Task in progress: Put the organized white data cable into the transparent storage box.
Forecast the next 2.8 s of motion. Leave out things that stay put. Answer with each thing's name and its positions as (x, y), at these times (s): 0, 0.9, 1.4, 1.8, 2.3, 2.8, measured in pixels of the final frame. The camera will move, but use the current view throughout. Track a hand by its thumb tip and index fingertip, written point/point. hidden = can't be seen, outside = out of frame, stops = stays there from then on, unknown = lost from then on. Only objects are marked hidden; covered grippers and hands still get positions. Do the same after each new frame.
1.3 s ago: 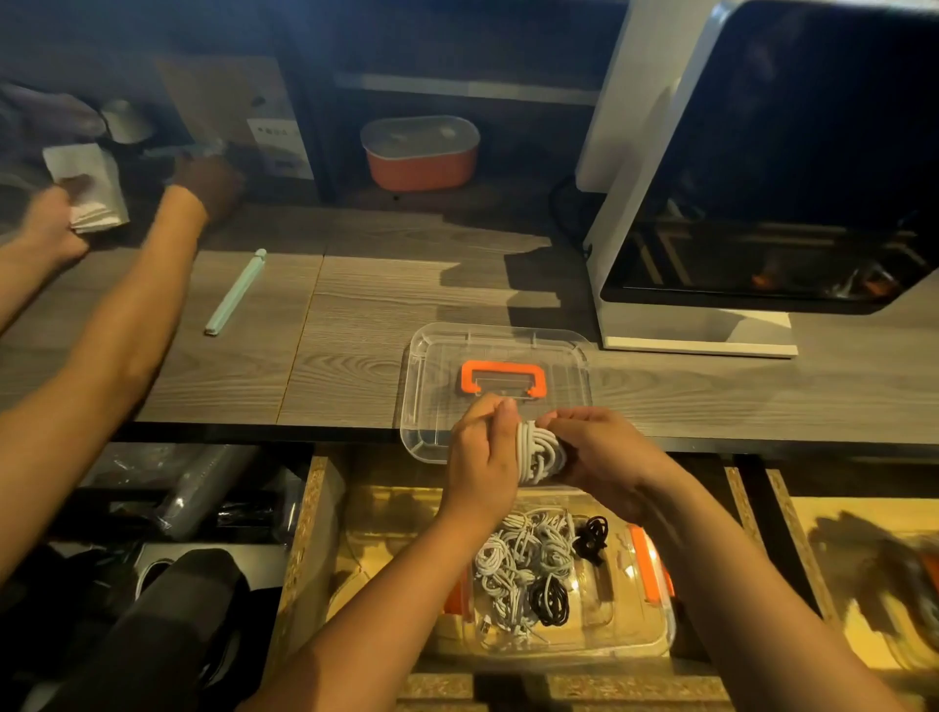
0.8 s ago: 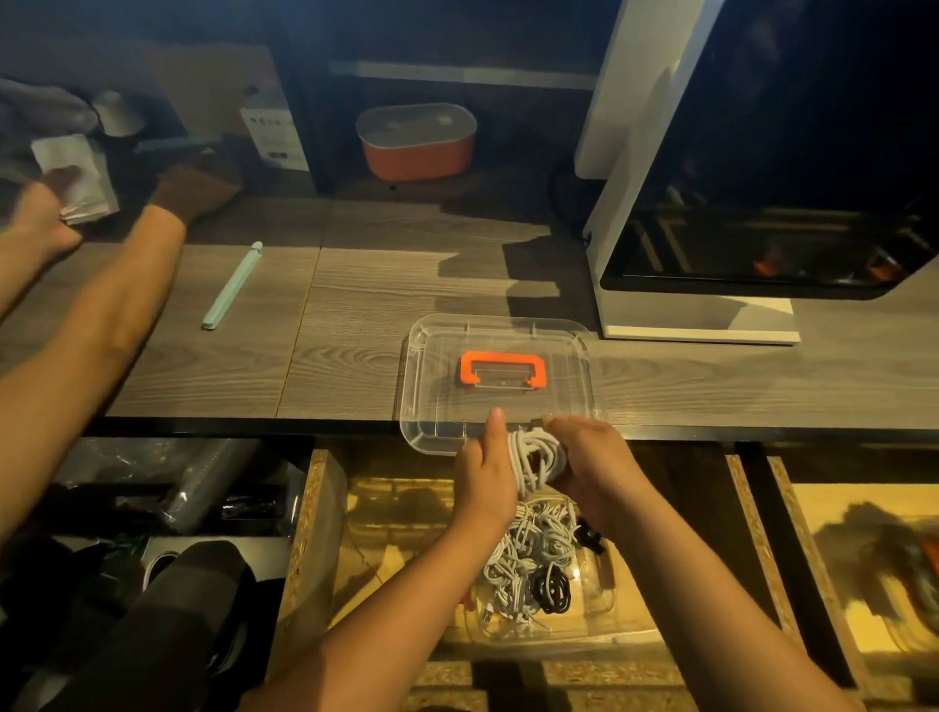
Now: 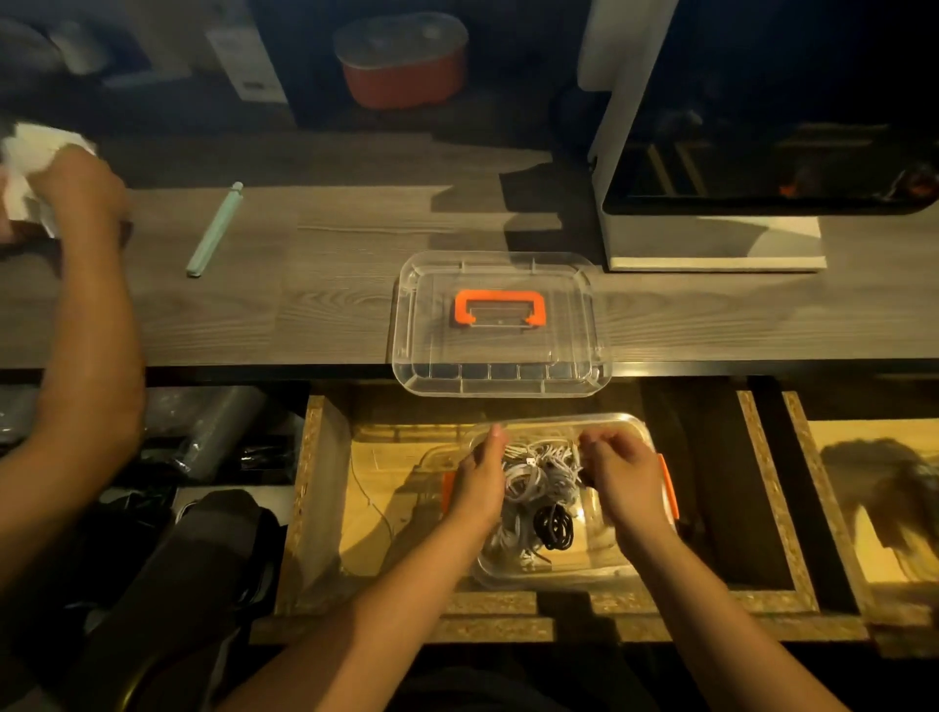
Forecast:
transparent lid with orange handle: (500, 323) (505, 328) (541, 398) (560, 485) (562, 500) (568, 500)
left hand: (505, 414)/(521, 430) (416, 397)/(419, 400) (417, 317)/(389, 290) (470, 476)/(441, 430) (477, 487)/(449, 444) (498, 503)/(454, 462)
right hand: (590, 437)/(575, 437) (605, 387)/(606, 374) (660, 392)/(630, 343) (637, 462)/(638, 437) (633, 491)/(653, 457) (647, 506)/(657, 484)

